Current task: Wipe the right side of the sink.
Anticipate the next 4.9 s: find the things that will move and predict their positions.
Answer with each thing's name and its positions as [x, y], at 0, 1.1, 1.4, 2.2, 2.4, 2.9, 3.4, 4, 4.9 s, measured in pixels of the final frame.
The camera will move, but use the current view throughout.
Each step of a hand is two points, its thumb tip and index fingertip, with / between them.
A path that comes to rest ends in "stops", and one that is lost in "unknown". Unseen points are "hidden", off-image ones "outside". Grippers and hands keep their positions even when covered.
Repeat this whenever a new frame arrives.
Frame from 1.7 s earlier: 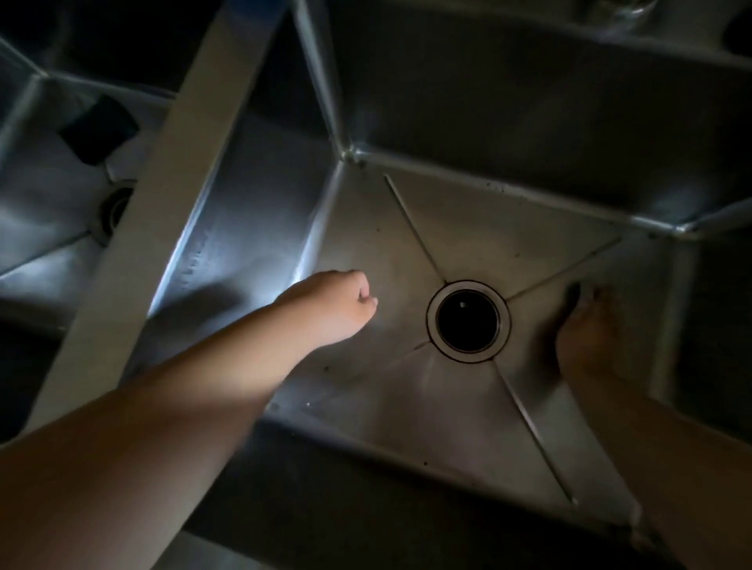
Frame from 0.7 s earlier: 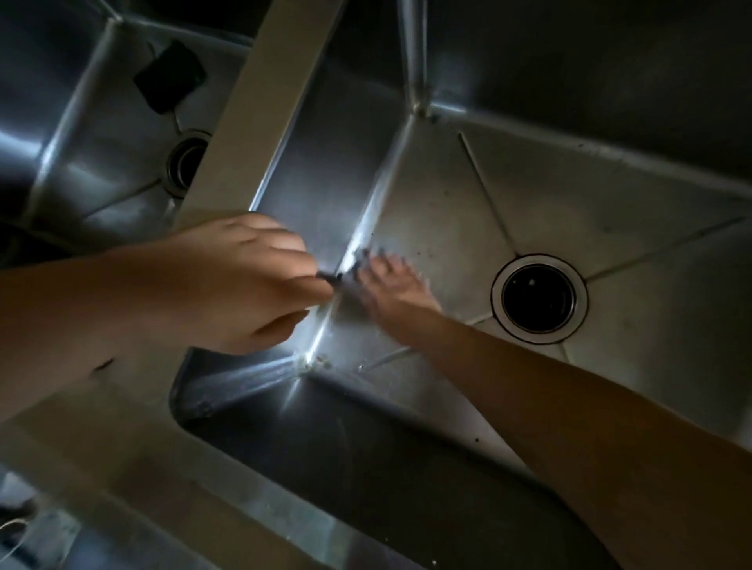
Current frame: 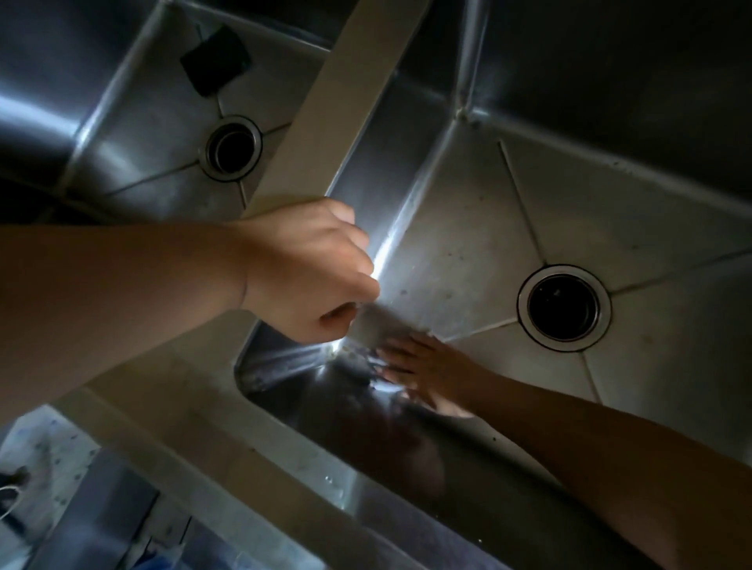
small grey rag: [385, 370] [452, 404] [443, 325] [572, 289] [589, 297] [574, 273] [473, 359] [502, 381] [608, 297]
left hand: [337, 300]/[322, 290] [347, 288]/[326, 286] [346, 287]/[326, 284] [350, 284]/[319, 289] [351, 284]/[320, 289] [350, 284]/[320, 286] [351, 282]/[320, 284] [358, 285]/[331, 286] [353, 281]/[325, 286]
right hand: [408, 396]/[389, 371] [467, 418]/[449, 407] [446, 362]/[445, 338] [594, 233]/[574, 264] [584, 266]/[595, 289] [557, 266]/[554, 287] [470, 416]/[457, 384] [523, 413]/[505, 390] [609, 272]/[612, 271]

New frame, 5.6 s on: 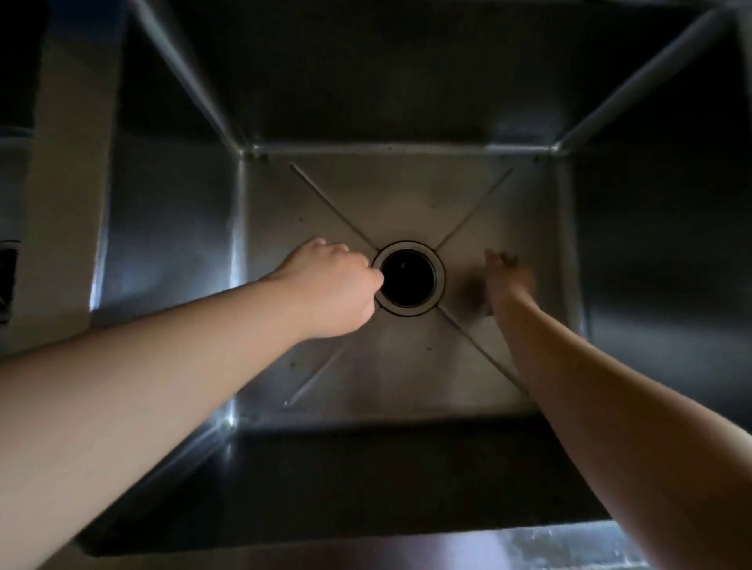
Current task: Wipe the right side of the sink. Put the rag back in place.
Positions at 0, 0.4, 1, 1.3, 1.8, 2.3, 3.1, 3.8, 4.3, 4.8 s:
small grey rag: [488, 289] [525, 311] [426, 302] [406, 265] [403, 258] [398, 247] [502, 188] hidden hidden hidden
left hand: [372, 282]/[363, 276] [403, 299]/[396, 301] [393, 299]/[389, 309] [362, 262]/[369, 273] [370, 278]/[379, 286] [396, 226]/[397, 239] [527, 70]/[510, 84] unknown
right hand: [488, 251]/[488, 265] [482, 308]/[511, 287] [425, 295]/[430, 300] [401, 233]/[403, 236] [418, 245]/[419, 262] [408, 217]/[384, 211] [527, 153]/[598, 142] unknown

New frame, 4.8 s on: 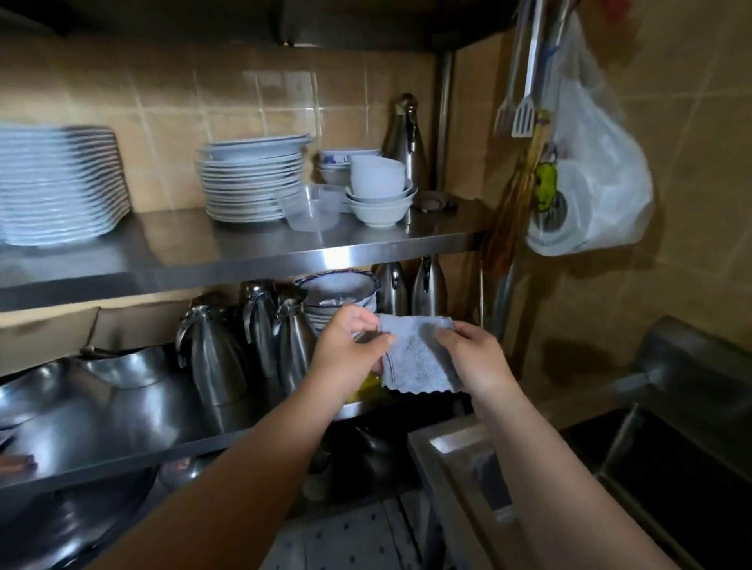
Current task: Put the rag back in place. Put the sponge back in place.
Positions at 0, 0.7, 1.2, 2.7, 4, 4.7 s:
small grey rag: [417, 354] [373, 219] [383, 230] stops
dark green scouring sponge: [645, 557] [645, 557] [645, 557] [645, 557] outside outside
left hand: [392, 331]/[379, 322] [361, 203]/[356, 196] [357, 204]/[361, 197] [712, 508]/[718, 491] [586, 517]/[594, 498] [610, 484]/[623, 449]
right hand: [433, 327]/[425, 327] [385, 214]/[382, 206] [402, 219]/[414, 215] outside outside outside

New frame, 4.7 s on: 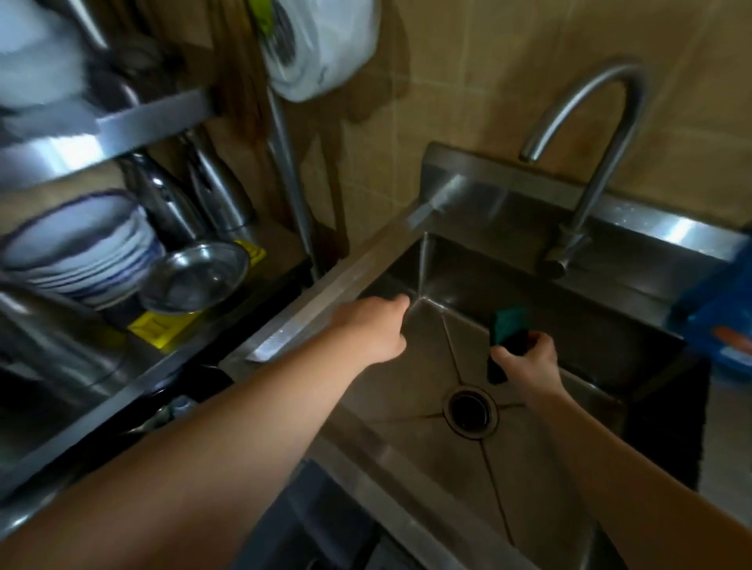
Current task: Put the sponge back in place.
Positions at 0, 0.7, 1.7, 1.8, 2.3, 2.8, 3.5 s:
dark green scouring sponge: [508, 341] [126, 108] [92, 69] hidden hidden hidden hidden
left hand: [400, 323]/[406, 287] outside/[1, 171] [84, 82]/[83, 79] [106, 81]/[102, 77] [355, 166]/[346, 161] [751, 456]/[711, 436] outside/[741, 297]
right hand: [489, 347]/[523, 328] [91, 104]/[137, 60] [114, 63]/[159, 35] [139, 57]/[182, 39] [421, 163]/[451, 175] outside outside

